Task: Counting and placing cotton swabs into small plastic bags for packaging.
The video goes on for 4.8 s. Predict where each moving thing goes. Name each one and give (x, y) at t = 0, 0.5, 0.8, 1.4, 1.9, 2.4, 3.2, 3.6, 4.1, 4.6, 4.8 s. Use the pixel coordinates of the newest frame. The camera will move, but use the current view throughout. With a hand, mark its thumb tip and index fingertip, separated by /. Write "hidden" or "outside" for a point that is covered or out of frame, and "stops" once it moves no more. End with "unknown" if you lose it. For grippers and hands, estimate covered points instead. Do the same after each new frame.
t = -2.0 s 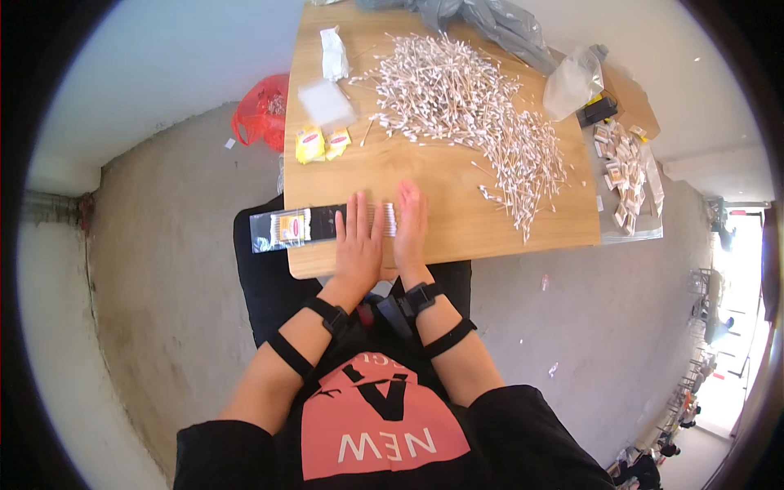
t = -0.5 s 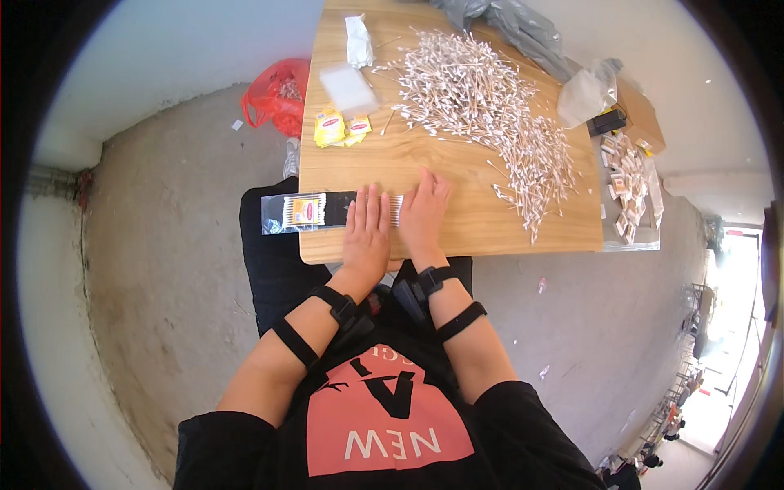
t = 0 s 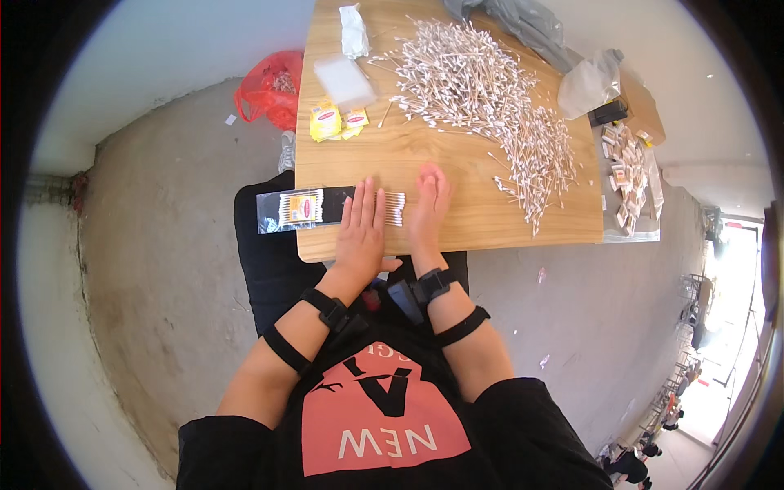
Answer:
aligned row of cotton swabs: (391, 208) (375, 203) (366, 201) (354, 204) (356, 204) (347, 206) (334, 206) (326, 209) (313, 211) hidden hidden
left hand: (397, 265)/(380, 190) (369, 226)/(363, 187) (372, 228)/(365, 184) (360, 234)/(336, 182) (278, 191)/(286, 196) (285, 191)/(291, 195) (283, 191)/(288, 199) (282, 192)/(287, 201) (279, 192)/(283, 203) (236, 206)/(235, 204) (275, 196)/(254, 181)
right hand: (421, 178)/(422, 164) (404, 175)/(386, 161) (390, 174)/(378, 162) (376, 175)/(372, 153) (377, 173)/(369, 155) (366, 176)/(359, 160) (351, 175)/(347, 156) (341, 185)/(342, 174) (330, 186)/(327, 172) (384, 120)/(404, 100) (397, 134)/(399, 128)

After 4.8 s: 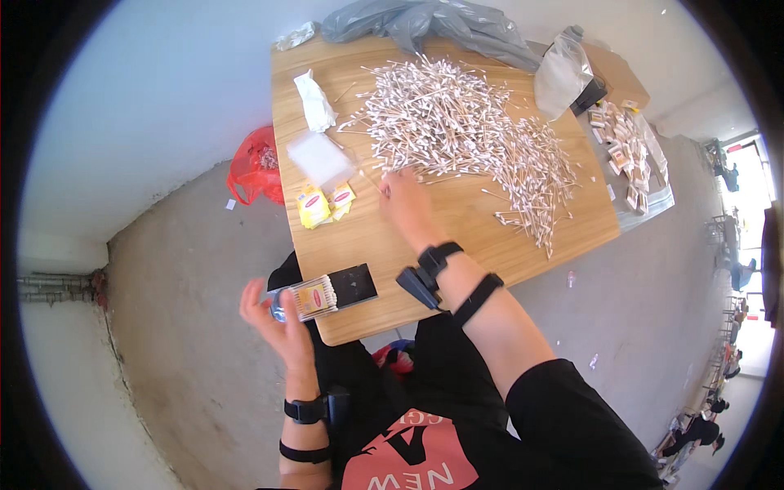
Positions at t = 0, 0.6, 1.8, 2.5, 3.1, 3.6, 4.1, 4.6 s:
left hand: (281, 293)/(258, 282) (426, 287)/(406, 245) (435, 289)/(407, 245) (427, 285)/(426, 255) (420, 283)/(418, 256) (417, 275)/(419, 257) (433, 308)/(420, 262) (438, 301)/(419, 252)
right hand: (384, 195)/(385, 188) (405, 217)/(414, 209) (420, 241)/(420, 231) (449, 219)/(442, 213) (442, 214)/(447, 201) (511, 207)/(514, 197) (419, 216)/(420, 201) (440, 229)/(442, 224)

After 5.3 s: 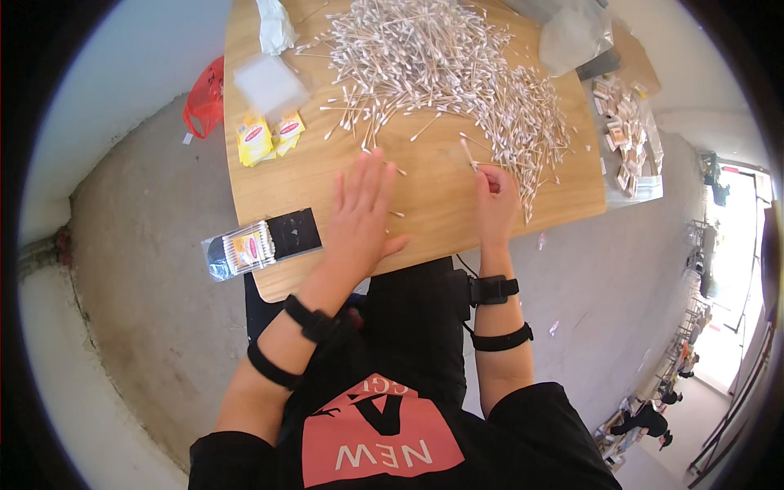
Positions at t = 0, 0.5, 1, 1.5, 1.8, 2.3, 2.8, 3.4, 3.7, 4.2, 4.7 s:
single wooden cotton swab: hidden hidden (376, 127) (382, 173) (376, 181) (383, 184) (384, 188) hidden hidden hidden hidden
left hand: (401, 233)/(384, 161) (396, 265)/(387, 200) (396, 249)/(382, 194) (403, 249)/(380, 194) (404, 251)/(377, 191) unknown
right hand: (476, 175)/(478, 169) (424, 132)/(440, 131) (374, 141)/(385, 137) (395, 183)/(390, 175) (395, 189)/(388, 180) (401, 196)/(392, 186) (402, 197)/(393, 188) (373, 159)/(381, 143) (381, 128)/(387, 122) (337, 124)/(350, 96) (404, 185)/(413, 162)

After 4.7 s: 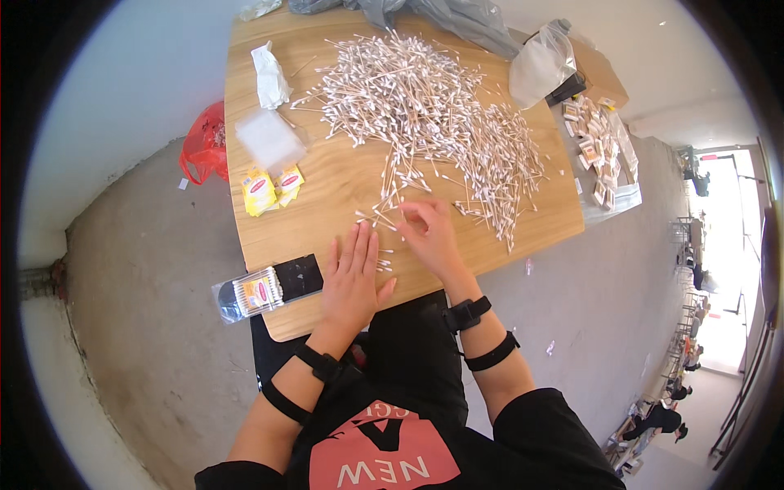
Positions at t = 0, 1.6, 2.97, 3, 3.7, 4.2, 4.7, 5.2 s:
single wooden cotton swab: hidden hidden hidden hidden (366, 213) (444, 190) hidden hidden
right hand: (396, 229)/(402, 207) (443, 195)/(441, 186) (400, 222)/(398, 208) (401, 224)/(400, 212) (385, 224)/(388, 220) (459, 200)/(461, 196) (391, 233)/(390, 228) (456, 204)/(460, 198)

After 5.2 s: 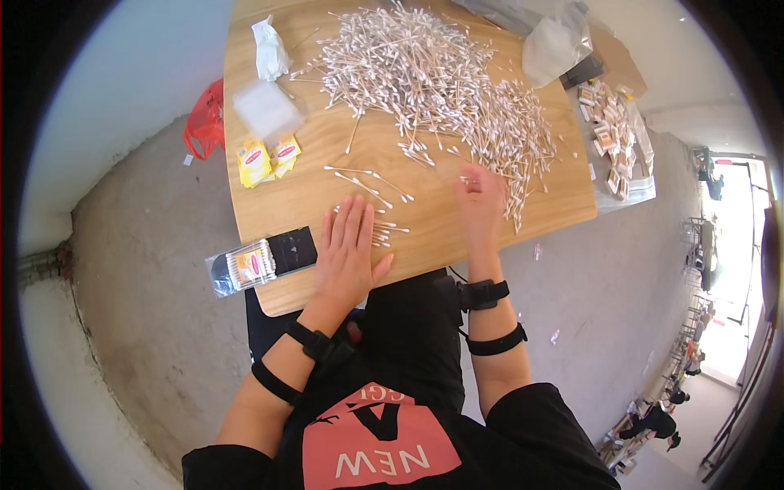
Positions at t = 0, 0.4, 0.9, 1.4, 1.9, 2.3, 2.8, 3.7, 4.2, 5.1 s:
single wooden cotton swab: (353, 136) (353, 136) (353, 136) (353, 136) (352, 140) (346, 191) hidden hidden hidden hidden
right hand: (461, 178)/(465, 172) (406, 204)/(406, 198) (407, 191)/(407, 186) (370, 199)/(367, 193) (361, 152)/(361, 147) (419, 166)/(423, 159) (446, 164)/(453, 152) (417, 155)/(422, 151) (441, 176)/(444, 174) (469, 141)/(471, 133)

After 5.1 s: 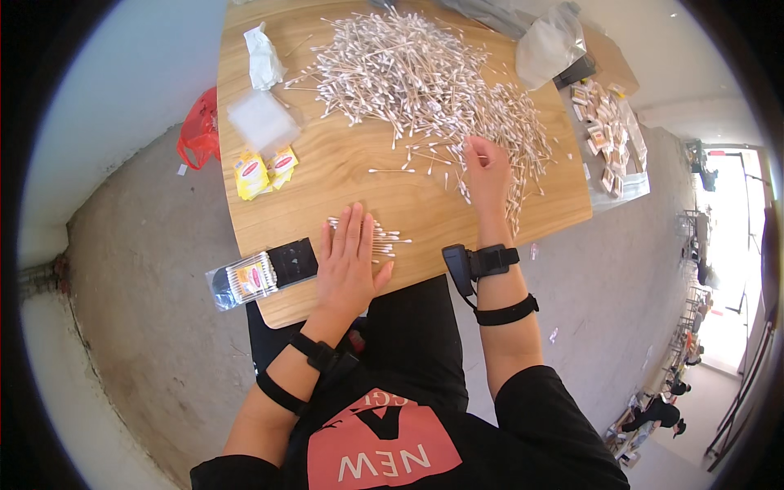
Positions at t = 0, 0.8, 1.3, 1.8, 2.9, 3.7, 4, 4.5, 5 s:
right hand: (467, 147)/(469, 139) (377, 194)/(377, 185) (392, 142)/(413, 116) (395, 157)/(394, 147) (430, 139)/(425, 128) (378, 194)/(367, 179) (386, 158)/(387, 134) (399, 141)/(394, 134) (420, 154)/(419, 148)

